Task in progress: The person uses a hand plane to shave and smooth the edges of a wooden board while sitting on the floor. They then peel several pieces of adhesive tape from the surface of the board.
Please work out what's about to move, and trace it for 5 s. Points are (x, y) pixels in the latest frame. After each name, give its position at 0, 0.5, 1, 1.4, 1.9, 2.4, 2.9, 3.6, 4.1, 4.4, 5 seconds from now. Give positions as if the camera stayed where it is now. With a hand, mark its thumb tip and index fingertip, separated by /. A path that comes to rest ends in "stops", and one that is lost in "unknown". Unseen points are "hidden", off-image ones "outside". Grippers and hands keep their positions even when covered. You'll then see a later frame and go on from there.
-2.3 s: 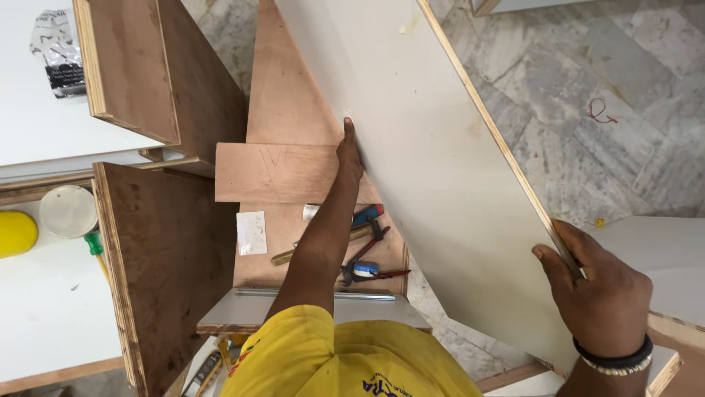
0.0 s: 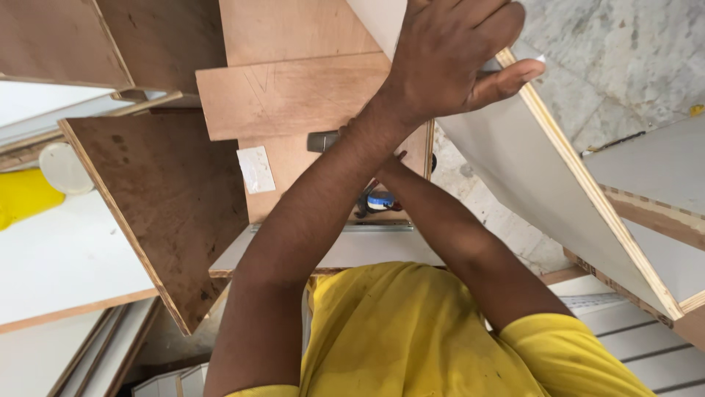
white laminated plywood board with end pieces: (501, 127) (486, 114) (470, 98) (454, 84) (502, 124) (491, 94) (515, 104) (555, 100) (520, 108) (481, 97) (471, 101)
small black and red block plane: (331, 141) (452, 241) (505, 344) (575, 379) outside outside outside outside outside outside outside
right hand: (334, 151)/(335, 134) (468, 247)/(429, 225) (504, 371)/(472, 309) outside/(565, 304) (694, 341)/outside (682, 282)/(694, 259) outside outside (703, 296)/outside (655, 296)/(670, 274) (687, 338)/(698, 324)

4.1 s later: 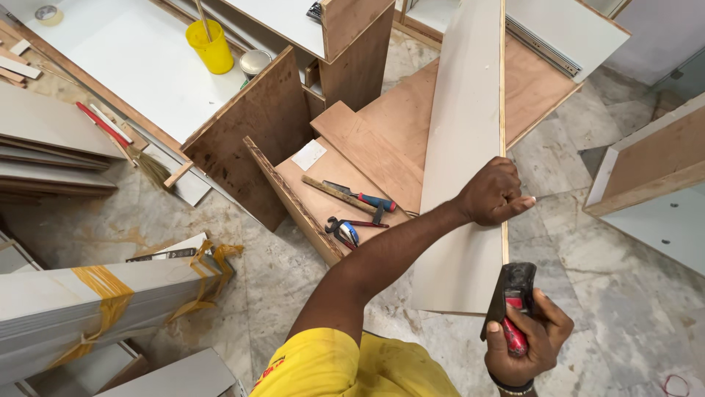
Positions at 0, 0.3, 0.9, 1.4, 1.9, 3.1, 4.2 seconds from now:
white laminated plywood board with end pieces: (466, 138) (456, 122) (452, 126) (449, 129) (465, 128) (480, 133) (508, 63)
small black and red block plane: (512, 309) (485, 275) (478, 288) (475, 281) (520, 333) (471, 189) (496, 135)
left hand: (530, 203)/(498, 207) (512, 182)/(483, 185) (496, 161)/(485, 166) (498, 160)/(486, 170) (500, 161)/(491, 170) (470, 167)/(458, 126) (491, 163)/(461, 158)
right hand: (490, 317)/(508, 306) (465, 287)/(480, 276) (466, 301)/(476, 283) (465, 289)/(473, 273) (526, 346)/(529, 334) (467, 195)/(473, 192) (491, 70)/(496, 54)

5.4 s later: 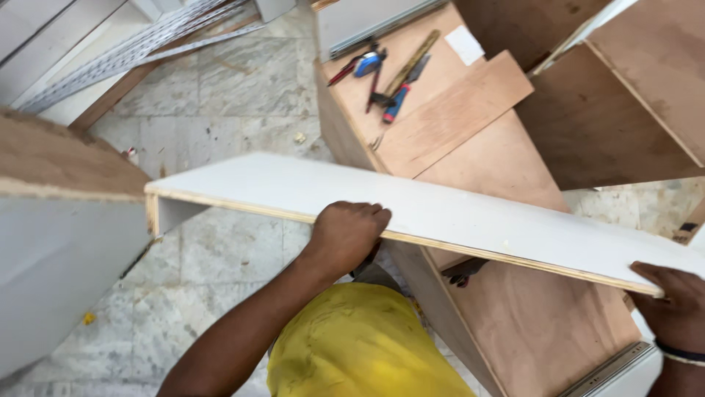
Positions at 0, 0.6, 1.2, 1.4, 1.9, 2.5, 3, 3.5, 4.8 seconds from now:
white laminated plywood board with end pieces: (452, 221) (265, 339) (196, 372) (217, 339) (251, 285) (253, 281) (254, 283) (251, 280) (259, 263)
left hand: (375, 230)/(377, 222) outside outside outside (189, 337)/(190, 330) (192, 336)/(188, 330) (192, 336)/(188, 329) (197, 336)/(184, 323) (212, 359)/(204, 346)
right hand: (625, 283)/(638, 266) (302, 361)/(283, 339) (191, 350)/(185, 339) (225, 316)/(222, 308) (277, 256)/(271, 253) (271, 261)/(264, 260) (274, 261)/(267, 259) (266, 274)/(257, 251) (282, 386)/(297, 359)

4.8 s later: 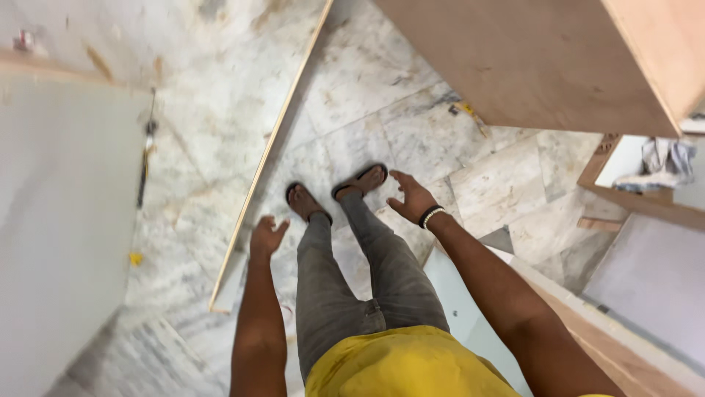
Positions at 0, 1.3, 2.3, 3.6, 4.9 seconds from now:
left hand: (292, 219)/(273, 214) outside outside outside outside
right hand: (389, 202)/(392, 171) outside/(700, 217) outside outside unknown

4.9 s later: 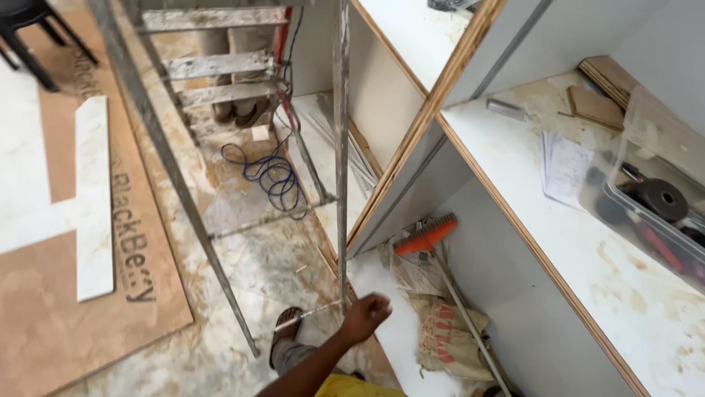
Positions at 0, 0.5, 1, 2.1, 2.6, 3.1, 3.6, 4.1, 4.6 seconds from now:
long metal hand plane with red knob and handle: hidden hidden hidden outside (354, 183) outside outside outside hidden
left hand: (389, 311)/(385, 307) (344, 227)/(345, 228) (392, 94)/(399, 113) outside (328, 192)/(318, 197) outside outside outside outside

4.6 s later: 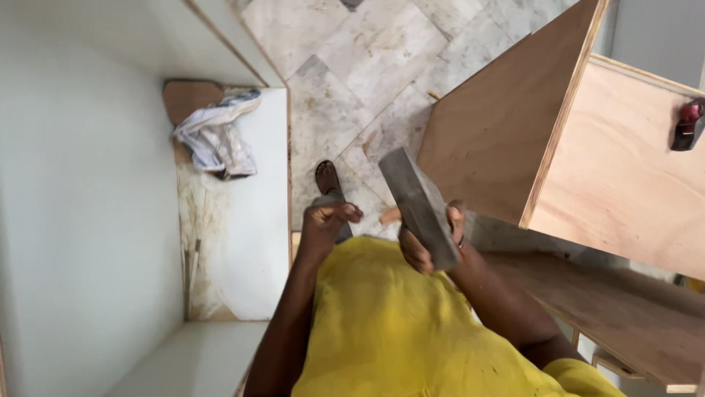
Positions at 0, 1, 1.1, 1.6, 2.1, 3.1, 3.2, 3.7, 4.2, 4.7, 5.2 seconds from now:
white laminated plywood board with end pieces: hidden (655, 14) (655, 14) (655, 14) (655, 14) (655, 14) outside (632, 19) (655, 9) (658, 1) outside
long metal hand plane with red knob and handle: (420, 210) outside outside outside outside outside outside outside outside outside outside
left hand: (349, 206)/(355, 212) outside outside outside outside outside outside outside outside outside outside
right hand: (457, 210)/(382, 220) outside outside outside outside outside outside outside outside outside outside

